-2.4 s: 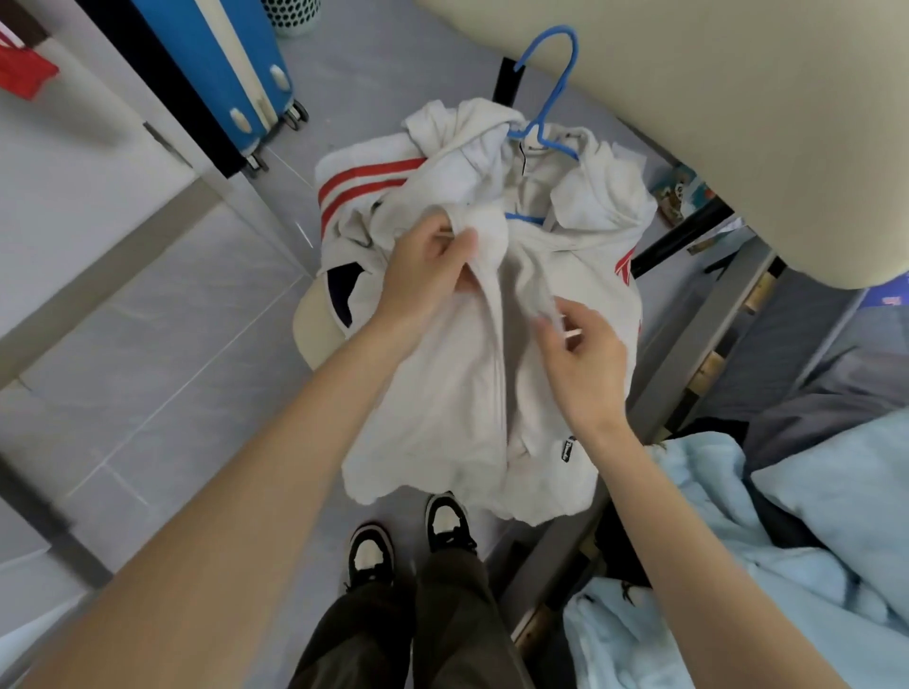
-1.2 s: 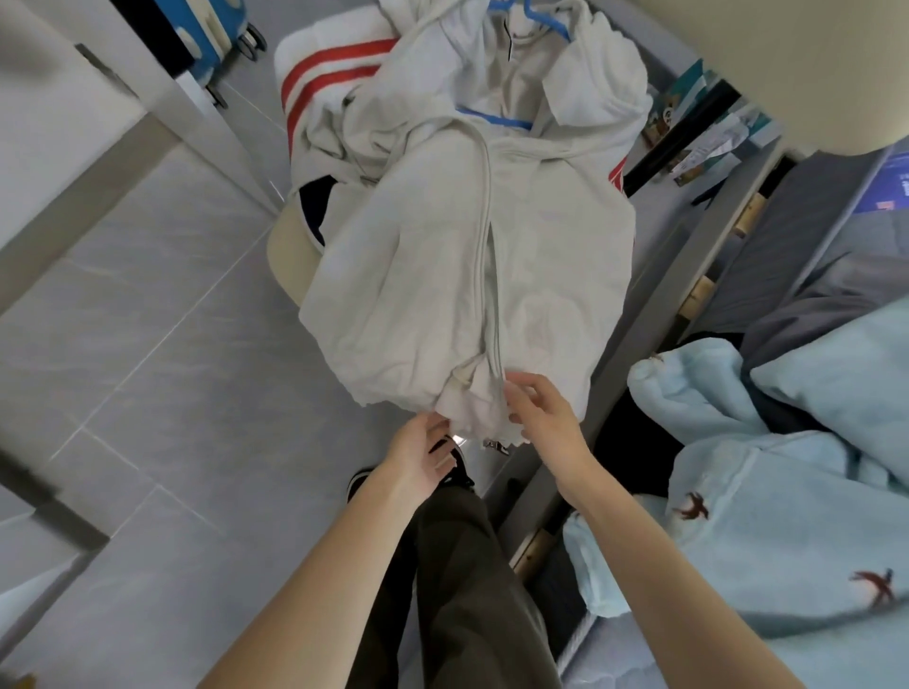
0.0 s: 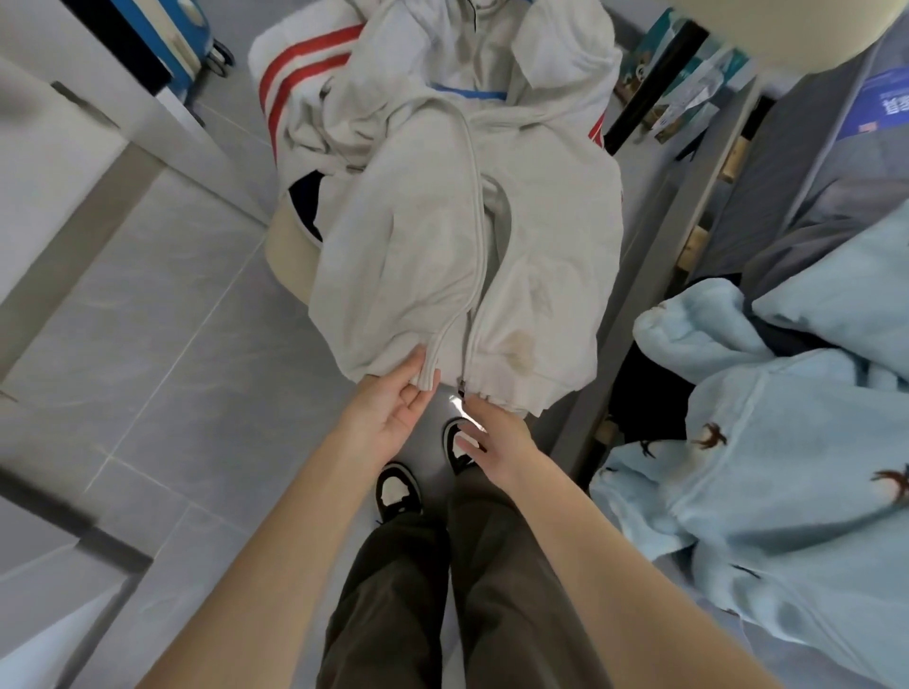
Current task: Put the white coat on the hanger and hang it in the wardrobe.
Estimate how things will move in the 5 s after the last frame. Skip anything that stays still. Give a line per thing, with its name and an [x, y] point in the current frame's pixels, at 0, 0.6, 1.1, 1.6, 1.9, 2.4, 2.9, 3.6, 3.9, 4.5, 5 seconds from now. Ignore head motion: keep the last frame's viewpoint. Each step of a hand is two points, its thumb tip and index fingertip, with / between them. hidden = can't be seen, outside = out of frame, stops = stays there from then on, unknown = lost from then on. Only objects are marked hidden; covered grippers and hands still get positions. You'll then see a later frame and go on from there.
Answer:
left hand: [426, 351]/[428, 349] [436, 365]/[436, 361] [432, 365]/[426, 377] [454, 365]/[441, 383] [473, 376]/[465, 392] [474, 367]/[470, 383] [472, 374]/[467, 391] [465, 400]/[456, 422] [470, 407]/[465, 413] [462, 422]/[451, 443] [469, 419]/[464, 445]
right hand: [461, 401]/[460, 398] [457, 368]/[459, 382] [466, 359]/[468, 380] [476, 400]/[471, 400] [483, 400]/[477, 398] [478, 398]/[469, 389] [483, 395]/[474, 389] [478, 415]/[468, 416] [478, 412]/[464, 426] [477, 406]/[475, 426] [486, 412]/[480, 410]

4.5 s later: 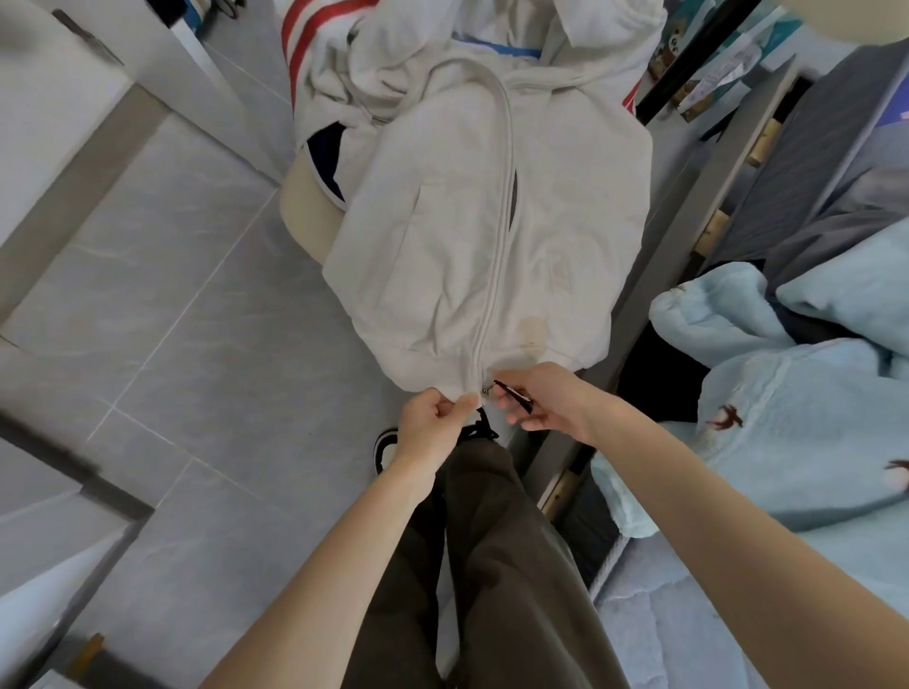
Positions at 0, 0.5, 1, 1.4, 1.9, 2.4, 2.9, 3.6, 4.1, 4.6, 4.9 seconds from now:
white hooded coat with red stripes: [486, 168] [487, 172] [491, 183] [489, 172] [484, 151] [489, 135] [486, 140] [479, 166] [457, 59] hidden hidden
blue hanger: [500, 47] [500, 47] [500, 47] [500, 47] [500, 47] [500, 47] [500, 47] outside outside hidden hidden
left hand: [474, 392]/[462, 412] [482, 389]/[475, 414] [454, 436]/[459, 462] [505, 303]/[487, 326] [520, 239]/[483, 249] [498, 248]/[475, 268] [493, 184]/[481, 220] [459, 213]/[454, 232] outside unknown
right hand: [492, 376]/[489, 395] [500, 383]/[495, 380] [520, 289]/[514, 291] [507, 282]/[501, 286] [514, 174]/[507, 179] outside outside outside outside unknown

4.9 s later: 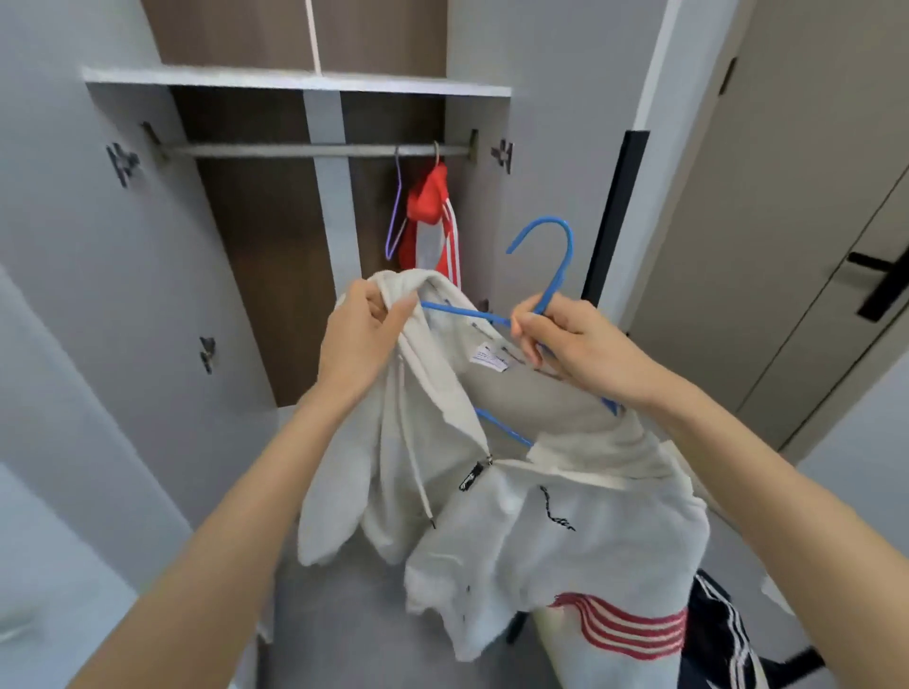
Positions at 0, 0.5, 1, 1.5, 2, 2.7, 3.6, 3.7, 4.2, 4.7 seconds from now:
white hooded coat with red stripes: [504, 490] [409, 456] [395, 451] [395, 414] [371, 325] [371, 303] [365, 281] [366, 283] [362, 289] [362, 289]
blue hanger: [528, 318] [390, 298] [384, 217] [363, 212] [368, 158] [344, 193] [348, 187] stops
purple hanger: [395, 213] [395, 213] [395, 213] [395, 213] [395, 213] [395, 213] [395, 213] [395, 213] [404, 203] [406, 193]
left hand: [413, 291]/[391, 305] [288, 223]/[286, 237] [209, 245]/[199, 284] [308, 223]/[296, 244] [326, 158]/[315, 159] [296, 198]/[299, 191] [303, 164]/[307, 147] [303, 164]/[307, 146] [305, 170]/[311, 143] [326, 169]/[326, 141]
right hand: [522, 315]/[519, 342] [371, 284]/[385, 322] [366, 181]/[372, 225] [349, 199]/[359, 194] [401, 179]/[402, 199] [353, 207]/[348, 211] [349, 196]/[347, 201] [350, 199]/[349, 207] [403, 213]/[412, 202] [408, 181]/[407, 181]

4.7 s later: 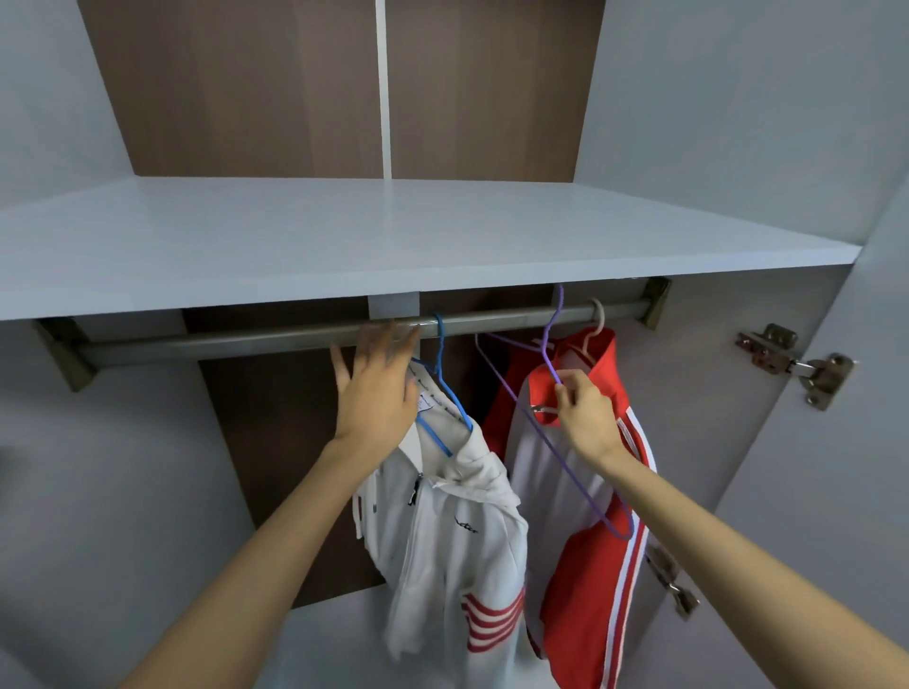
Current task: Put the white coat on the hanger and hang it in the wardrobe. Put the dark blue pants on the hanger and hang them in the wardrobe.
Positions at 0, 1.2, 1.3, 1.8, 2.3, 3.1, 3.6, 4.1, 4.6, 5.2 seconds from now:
purple hanger: [551, 398] outside hidden hidden hidden hidden hidden hidden hidden hidden
left hand: [409, 371]/[412, 318] outside unknown

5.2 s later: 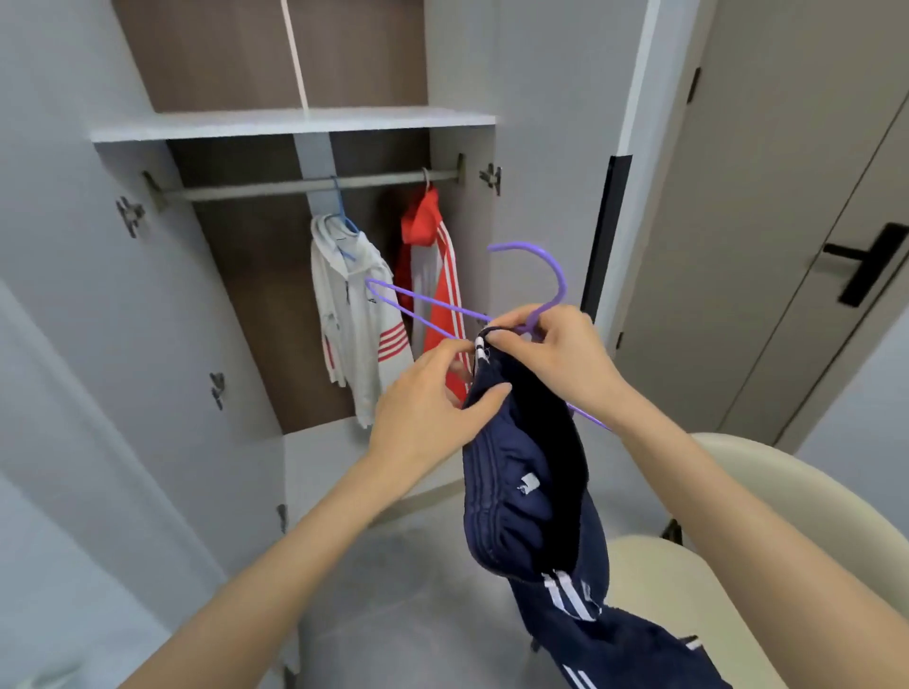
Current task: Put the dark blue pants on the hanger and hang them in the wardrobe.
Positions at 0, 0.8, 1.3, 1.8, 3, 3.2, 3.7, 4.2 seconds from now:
purple hanger: [504, 324] [445, 366] [483, 401] [464, 393] [434, 287] [385, 314] [400, 390] [410, 364]
dark blue pants with white stripes: [540, 526] [313, 545] [299, 532] [411, 498] [330, 463] [340, 473] [394, 483] [418, 484]
left hand: [506, 385]/[479, 343] [281, 375]/[282, 380] [276, 372]/[281, 375] [385, 342]/[386, 344] [347, 283]/[355, 285] [306, 321]/[313, 331] [322, 407]/[331, 401] [329, 355]/[344, 368]
right hand: [493, 336]/[489, 344] [422, 336]/[425, 368] [452, 372]/[446, 388] [447, 355]/[445, 373] [433, 455]/[437, 454] [476, 406]/[474, 413] [516, 401]/[520, 399] [481, 384]/[487, 355]

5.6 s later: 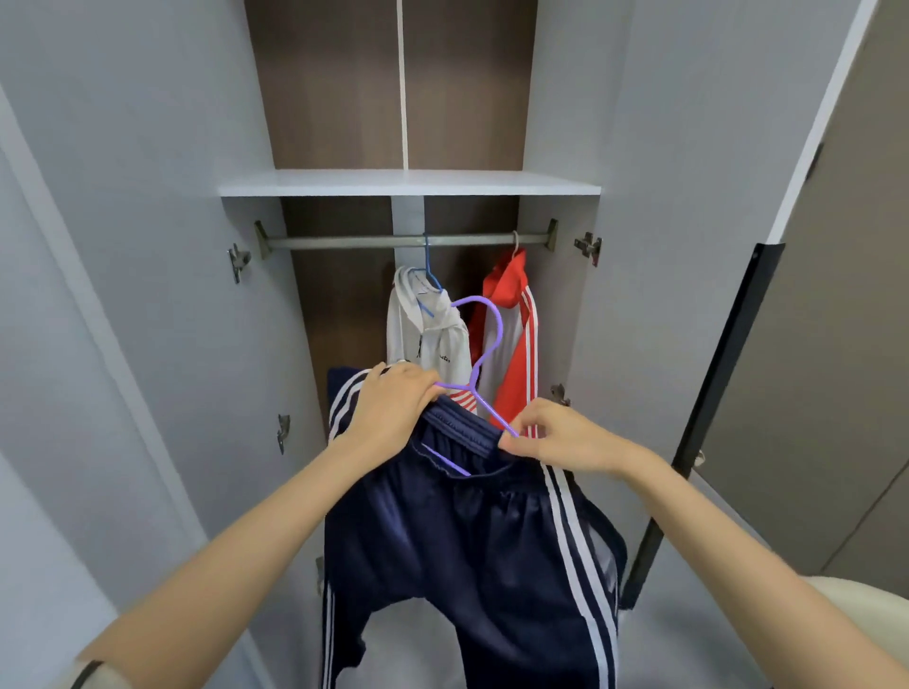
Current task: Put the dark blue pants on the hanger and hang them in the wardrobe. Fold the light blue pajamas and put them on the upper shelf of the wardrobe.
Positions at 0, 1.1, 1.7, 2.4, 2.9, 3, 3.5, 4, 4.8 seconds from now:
purple hanger: [472, 398] [359, 271] [343, 276] [348, 282] [348, 282] [348, 282] [348, 282] hidden hidden
dark blue pants with white stripes: [469, 547] [374, 406] [338, 395] [353, 398] [357, 389] [357, 389] [357, 389] [357, 389] hidden
left hand: [437, 376]/[427, 393] [362, 302]/[357, 315] [337, 309]/[333, 312] [338, 310]/[331, 300] [354, 342]/[350, 328] [362, 357]/[359, 342] [439, 427]/[442, 406] [671, 600]/[679, 565] outside
right hand: [507, 443]/[507, 454] [359, 284]/[355, 289] [341, 286]/[336, 290] [359, 292]/[354, 289] [416, 332]/[404, 331] [429, 348]/[416, 346] [520, 448]/[506, 435] outside/[794, 672] unknown

